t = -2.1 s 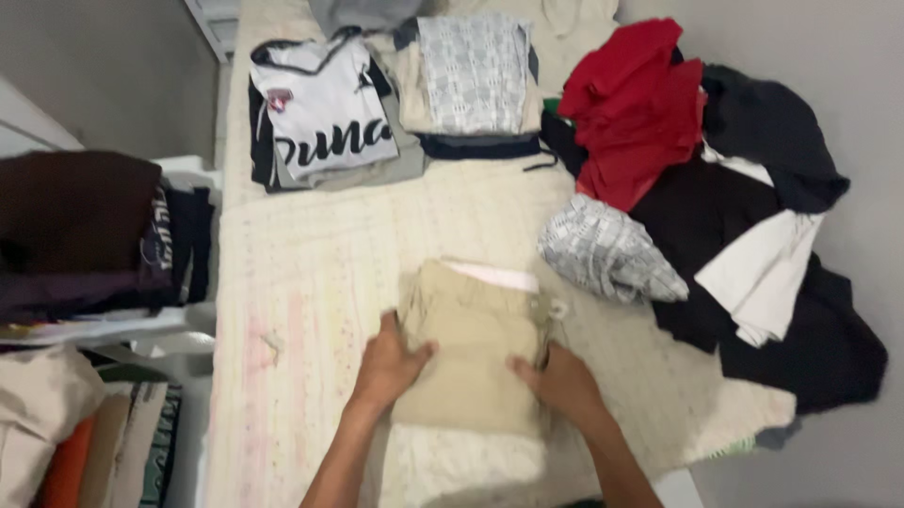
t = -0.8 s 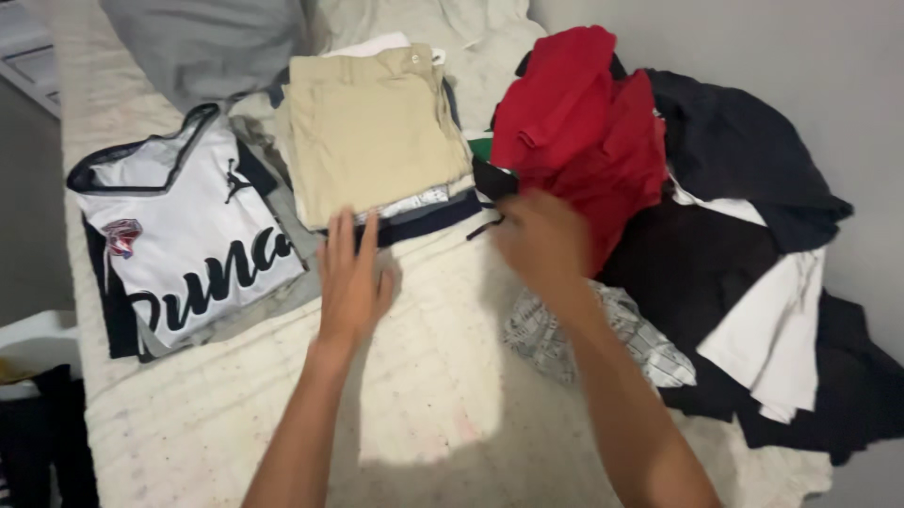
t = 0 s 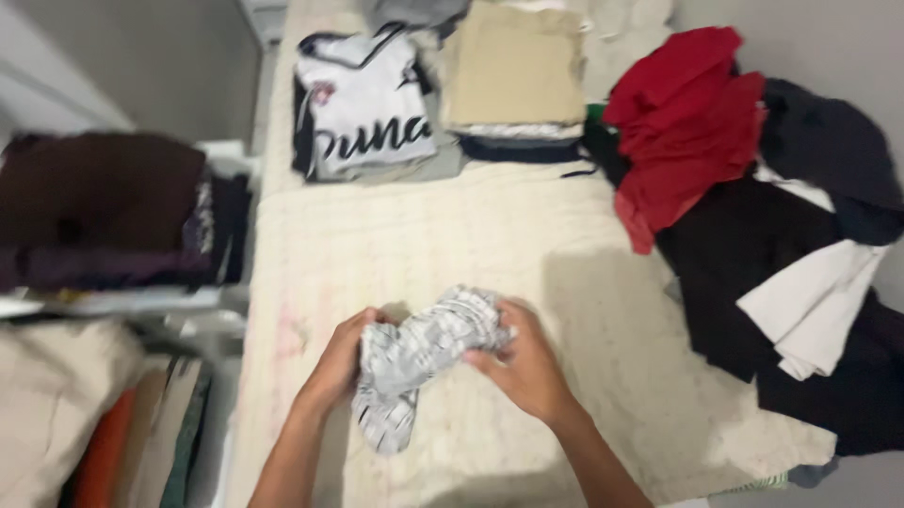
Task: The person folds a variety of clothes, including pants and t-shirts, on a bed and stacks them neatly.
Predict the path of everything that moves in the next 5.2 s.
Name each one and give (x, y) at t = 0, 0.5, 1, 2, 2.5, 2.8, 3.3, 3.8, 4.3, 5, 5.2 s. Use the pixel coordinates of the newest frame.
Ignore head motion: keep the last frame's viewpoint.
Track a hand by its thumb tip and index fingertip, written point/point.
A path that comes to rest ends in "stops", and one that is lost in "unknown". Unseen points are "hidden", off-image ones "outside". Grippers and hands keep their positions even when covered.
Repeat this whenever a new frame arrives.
white-grey patterned pajama pants: (424, 350) (455, 293) (568, 383) (445, 342) (448, 321) (375, 398) (424, 404) (389, 422) (456, 269) (420, 328) (464, 360)
left hand: (371, 312)/(392, 326) (410, 299)/(393, 307) (426, 424)/(421, 422) (356, 351)/(355, 364) (411, 367)/(414, 347) (326, 361)/(327, 344) (383, 384)/(374, 357) outside/(297, 483) (353, 407)/(340, 334) (345, 384)/(317, 356) (342, 390)/(348, 387)
right hand: (477, 352)/(502, 311) (533, 247)/(546, 235) (715, 315)/(705, 305) (570, 402)/(565, 406) (448, 389)/(448, 376) (509, 487)/(510, 476) (455, 402)/(450, 349) (456, 300)/(468, 279) (580, 54)/(576, 42) (608, 330)/(607, 306) (685, 298)/(689, 284)

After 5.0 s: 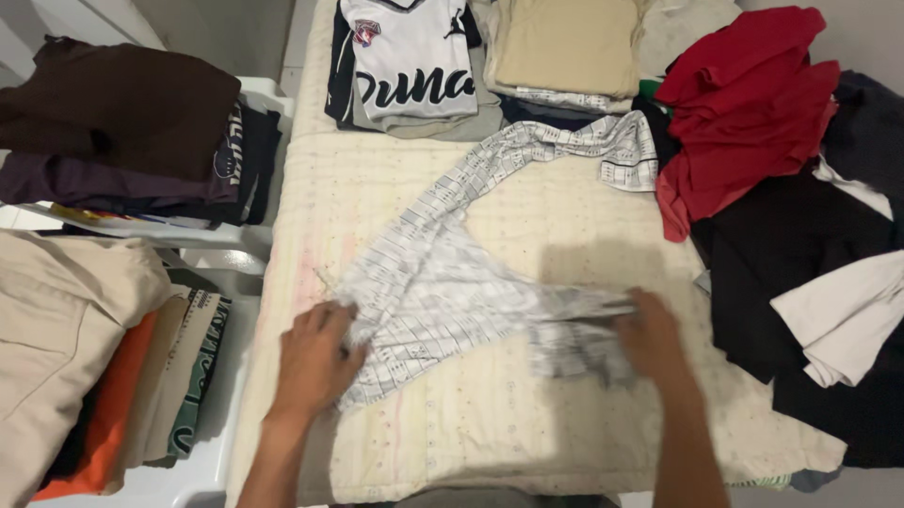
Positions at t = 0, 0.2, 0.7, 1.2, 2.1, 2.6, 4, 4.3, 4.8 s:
white-grey patterned pajama pants: (438, 289) (477, 327) (452, 331) (493, 313) (521, 289) (505, 207) (484, 315) (466, 316) (456, 336)
left hand: (363, 334)/(337, 303) (357, 340)/(362, 338) (293, 399)/(274, 380) (483, 220)/(482, 213) (507, 167)/(517, 166) outside (328, 394)/(311, 358) (316, 392)/(306, 377) (386, 504)/(411, 464)
right hand: (630, 317)/(633, 293) (717, 295)/(723, 281) (517, 220)/(532, 218) (551, 309)/(554, 305) (589, 233)/(583, 211) (711, 27)/outside (595, 332)/(618, 337) (543, 309)/(575, 305) (669, 426)/(672, 427)

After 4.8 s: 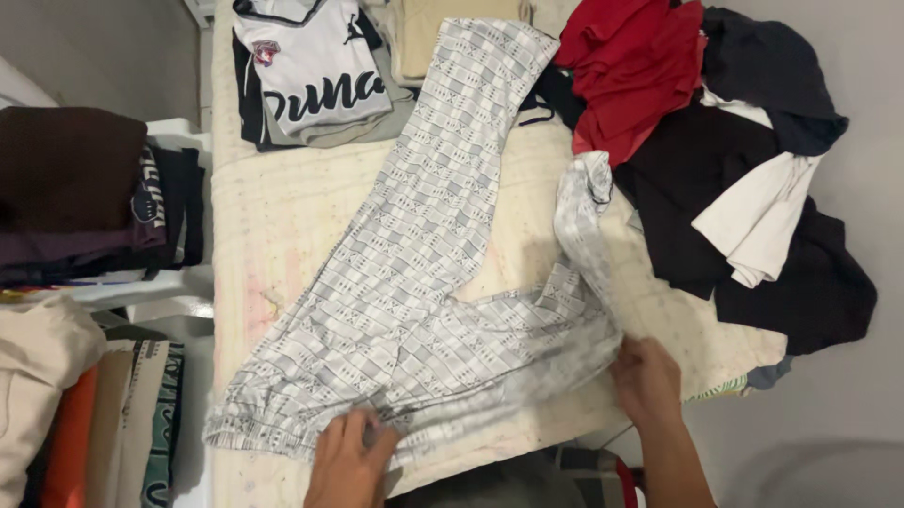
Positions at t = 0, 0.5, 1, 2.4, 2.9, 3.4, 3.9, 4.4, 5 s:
white-grey patterned pajama pants: (417, 303) (419, 297) (440, 243) (466, 260) (469, 250) (482, 287) (473, 285) (480, 273) (461, 260)
left hand: (384, 475)/(400, 432) (419, 477)/(426, 464) (360, 396)/(386, 376) (447, 448)/(454, 428) (446, 356)/(449, 296) (453, 437)/(468, 418) (425, 170)/(421, 177) (455, 158)/(438, 165) (399, 146)/(394, 147)
right hand: (630, 335)/(633, 335) (610, 211)/(611, 212) (658, 31)/(654, 19) (518, 408)/(499, 397) (508, 363)/(511, 300) (554, 410)/(527, 395) (518, 175)/(523, 163) (521, 165)/(528, 150) (456, 105)/(462, 97)

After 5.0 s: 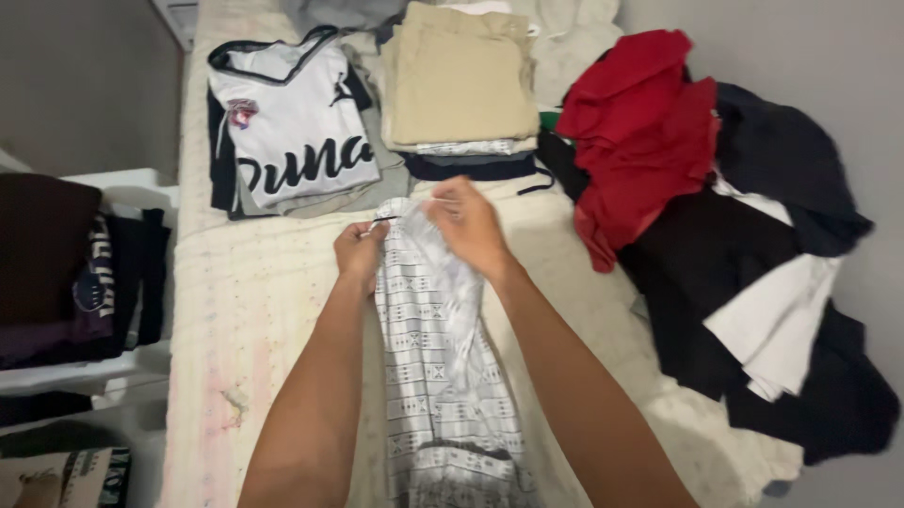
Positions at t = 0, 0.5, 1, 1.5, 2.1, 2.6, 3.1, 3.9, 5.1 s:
white-grey patterned pajama pants: (445, 360) (430, 351) (433, 380) (443, 436) (440, 448) (429, 460) (452, 353) (460, 25) (432, 82)
red t-shirt with striped pocket: (643, 138) (643, 138) (643, 138) (643, 138) (643, 138) (643, 138) (643, 138) (643, 138) (371, 418)
coral pink garment: (595, 243) (595, 243) (595, 243) (595, 243) (595, 243) (595, 243) (595, 243) (595, 243) (550, 255)
left hand: (386, 227)/(380, 227) (378, 225)/(374, 225) (346, 226)/(360, 228) (369, 243)/(358, 225) outside (381, 394)/(366, 382) (406, 320)/(397, 285) (452, 156)/(453, 94) (272, 415)/(278, 430)
right hand: (447, 204)/(453, 195) (437, 199)/(450, 177) (438, 255)/(453, 241) (483, 287)/(495, 275) outside (478, 371)/(495, 354) (479, 302)/(477, 275) (480, 136)/(487, 95) (509, 321)/(524, 288)

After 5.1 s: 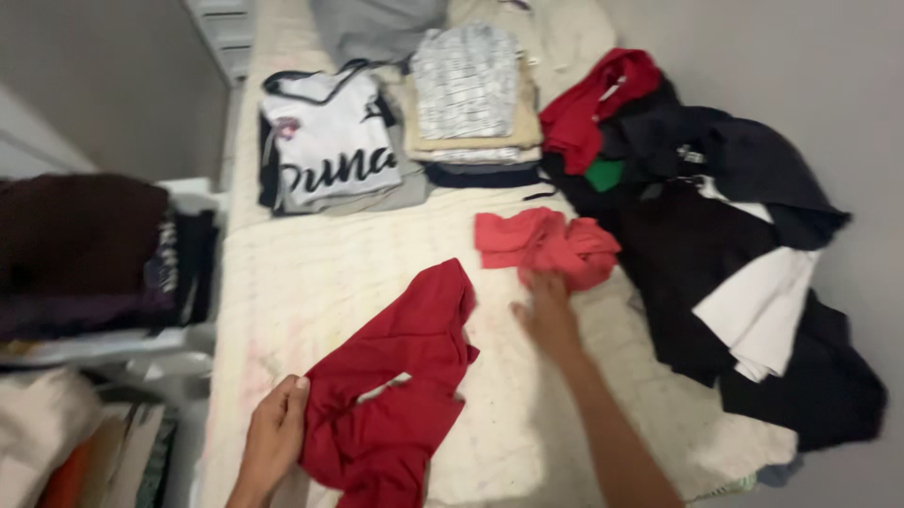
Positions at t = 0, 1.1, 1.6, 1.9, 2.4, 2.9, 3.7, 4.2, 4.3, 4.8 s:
red t-shirt with striped pocket: (393, 388) (508, 361) (403, 330) (391, 339) (455, 406) (444, 388) (410, 312) (427, 332) (424, 332) (427, 381)
left hand: (307, 383)/(311, 399) (297, 410)/(308, 396) (274, 333)/(240, 295) (257, 397)/(235, 384) (266, 462)/(250, 434) (191, 338)/(206, 354) (238, 475)/(225, 471) (207, 477)/(218, 486) (182, 486)/(203, 489) outside
right hand: (515, 306)/(528, 276) (627, 244)/(610, 251) (518, 246)/(528, 234) (522, 345)/(548, 337) (573, 356)/(583, 323) (563, 233)/(566, 232) (592, 362)/(592, 368) (647, 367)/(643, 364) (647, 369)/(644, 366) (676, 419)/(680, 408)

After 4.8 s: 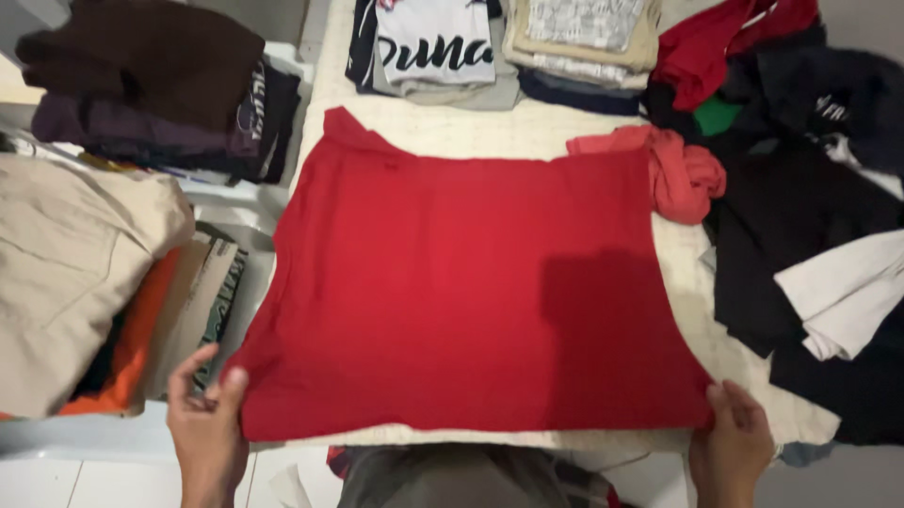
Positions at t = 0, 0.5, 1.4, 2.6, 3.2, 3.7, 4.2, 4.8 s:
red t-shirt with striped pocket: (473, 294) (468, 314) (469, 248) (472, 272) (469, 277) (428, 266) (421, 267) (494, 280)
left hand: (251, 373)/(227, 349) (259, 411)/(236, 391) (286, 247)/(275, 235) (299, 209)/(302, 209) (380, 277)/(364, 232) (384, 273)/(368, 227) (382, 268)/(363, 223) (622, 307)/(592, 252)
right hand: (716, 388)/(722, 380) (688, 415)/(699, 408) (658, 272)/(667, 263) (652, 251)/(651, 237) (594, 264)/(633, 244) (534, 263)/(529, 260) (498, 258)/(513, 218) (609, 312)/(606, 289)

